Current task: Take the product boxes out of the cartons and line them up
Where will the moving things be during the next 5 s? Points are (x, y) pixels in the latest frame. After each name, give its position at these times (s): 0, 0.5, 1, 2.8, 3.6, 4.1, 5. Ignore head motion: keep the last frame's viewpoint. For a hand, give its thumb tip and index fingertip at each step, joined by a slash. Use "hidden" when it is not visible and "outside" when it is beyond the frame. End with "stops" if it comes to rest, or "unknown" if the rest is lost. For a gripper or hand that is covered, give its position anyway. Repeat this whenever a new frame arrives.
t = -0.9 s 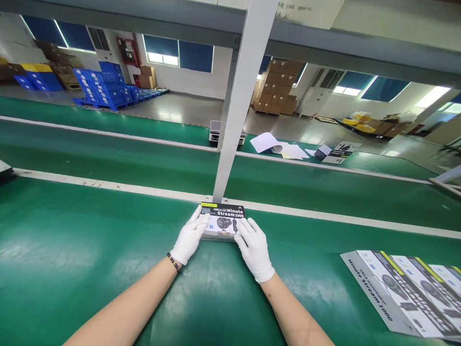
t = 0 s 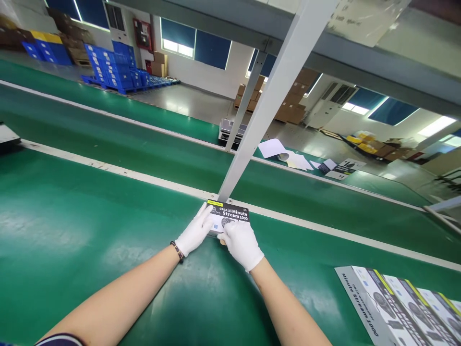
black and white printed product box: (226, 220) (226, 219) (228, 219) (345, 293) stops
black and white printed product box: hidden hidden hidden hidden hidden (200, 214) (215, 220)
right hand: (221, 234)/(225, 236) (227, 227)/(227, 229) (232, 245)/(222, 241) (233, 235)/(234, 227) (219, 234)/(219, 227) (233, 226)/(227, 219) (228, 228)/(225, 218)

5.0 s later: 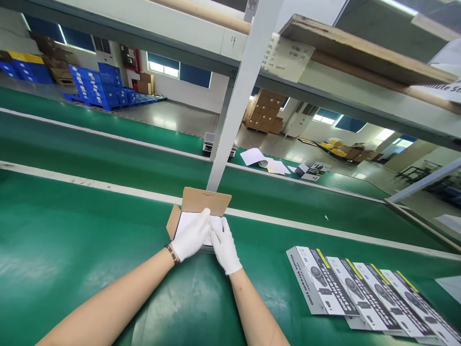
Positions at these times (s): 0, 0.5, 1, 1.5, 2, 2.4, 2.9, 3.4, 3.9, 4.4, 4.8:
black and white printed product box: (200, 226) (197, 226) (184, 225) (188, 216) (193, 215) (191, 220) (179, 217) (140, 212) (156, 210) (159, 209) (222, 226)
left hand: (205, 226)/(212, 217) (196, 230)/(207, 221) (214, 252)/(215, 233) (191, 222)/(188, 215) (190, 226)/(191, 219) (188, 224)/(193, 220) (191, 225)/(187, 208) (193, 224)/(191, 205) (191, 224)/(190, 207) (192, 223)/(192, 205) (193, 229)/(203, 223)
right hand: (212, 233)/(210, 224) (213, 233)/(209, 224) (231, 206)/(226, 202) (216, 230)/(217, 221) (216, 236)/(217, 226) (217, 232)/(212, 229) (197, 237)/(200, 240) (208, 244)/(200, 240) (203, 237)/(198, 239) (204, 232)/(201, 236) (192, 242)/(196, 228)

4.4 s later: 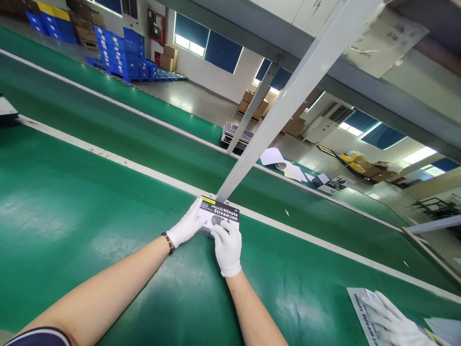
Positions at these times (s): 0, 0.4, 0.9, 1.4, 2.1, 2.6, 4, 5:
black and white printed product box: (218, 218) (294, 255) (423, 292) (423, 292) (423, 292) hidden hidden hidden
left hand: (207, 216)/(207, 197) (207, 222)/(216, 217) (214, 229)/(217, 224) (213, 230)/(215, 225) (215, 234)/(217, 228) (215, 235)/(216, 229) unknown
right hand: (217, 226)/(213, 229) (204, 234)/(210, 221) (266, 243)/(272, 232) (229, 223)/(230, 216) (228, 226)/(229, 220) (227, 225)/(229, 220) (230, 223)/(228, 217) (224, 234)/(224, 223)

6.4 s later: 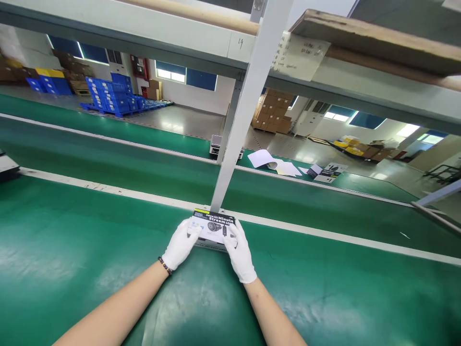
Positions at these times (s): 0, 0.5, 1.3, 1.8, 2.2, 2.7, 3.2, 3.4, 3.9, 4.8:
left hand: (198, 226)/(199, 222) (202, 226)/(204, 221) (201, 222)/(200, 209) (203, 221)/(204, 209) (202, 222)/(202, 209) (203, 222)/(203, 209) (202, 222)/(204, 210) (203, 222)/(204, 209) (201, 222)/(204, 212) (202, 239)/(210, 238)
right hand: (226, 237)/(227, 225) (226, 234)/(225, 225) (205, 238)/(210, 237) (240, 229)/(239, 220) (215, 235)/(210, 231) (216, 231)/(217, 222) (212, 240)/(214, 227) (217, 240)/(216, 234) (221, 240)/(220, 245) (225, 243)/(219, 244)

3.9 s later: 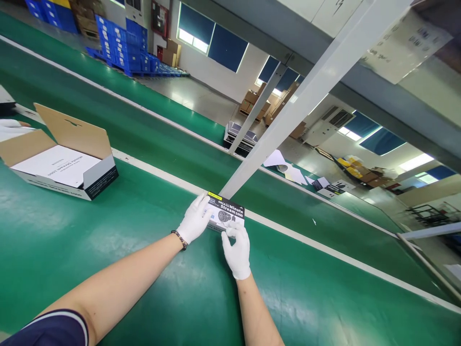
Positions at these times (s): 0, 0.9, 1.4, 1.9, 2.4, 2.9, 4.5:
black and white printed product box: (65, 163) (65, 163) (65, 163) (65, 163) (65, 163) (65, 163) (114, 181)
left hand: (209, 209)/(213, 199) (207, 225)/(215, 227) (210, 226)/(216, 233) (209, 212)/(215, 207) (208, 210)/(208, 196) (208, 209)/(209, 196) (145, 193)/(144, 198)
right hand: (227, 232)/(225, 236) (229, 234)/(223, 235) (225, 233)/(222, 219) (225, 230)/(218, 225) (220, 225)/(218, 228) (219, 225)/(223, 224) (264, 239)/(262, 235)

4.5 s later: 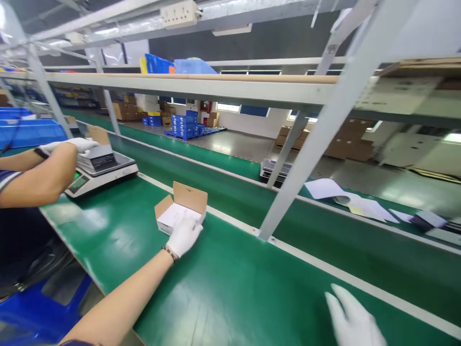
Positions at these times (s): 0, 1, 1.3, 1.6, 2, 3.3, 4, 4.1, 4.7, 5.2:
black and white printed product box: (180, 213) (268, 254) (266, 254) (266, 257) (267, 251) stops
left hand: (200, 222)/(199, 227) (262, 261)/(268, 247) (276, 286)/(275, 272) (271, 276)/(275, 266) (251, 243)/(248, 235) (251, 246)/(250, 232) (252, 247)/(253, 234) stops
right hand: (326, 288)/(326, 285) (272, 274)/(267, 261) (302, 236)/(298, 229) (290, 253)/(283, 253) (281, 262)/(281, 252) (255, 266)/(264, 259) (273, 253)/(277, 266) (306, 244)/(301, 249) (269, 262)/(263, 264) (266, 262)/(264, 270)

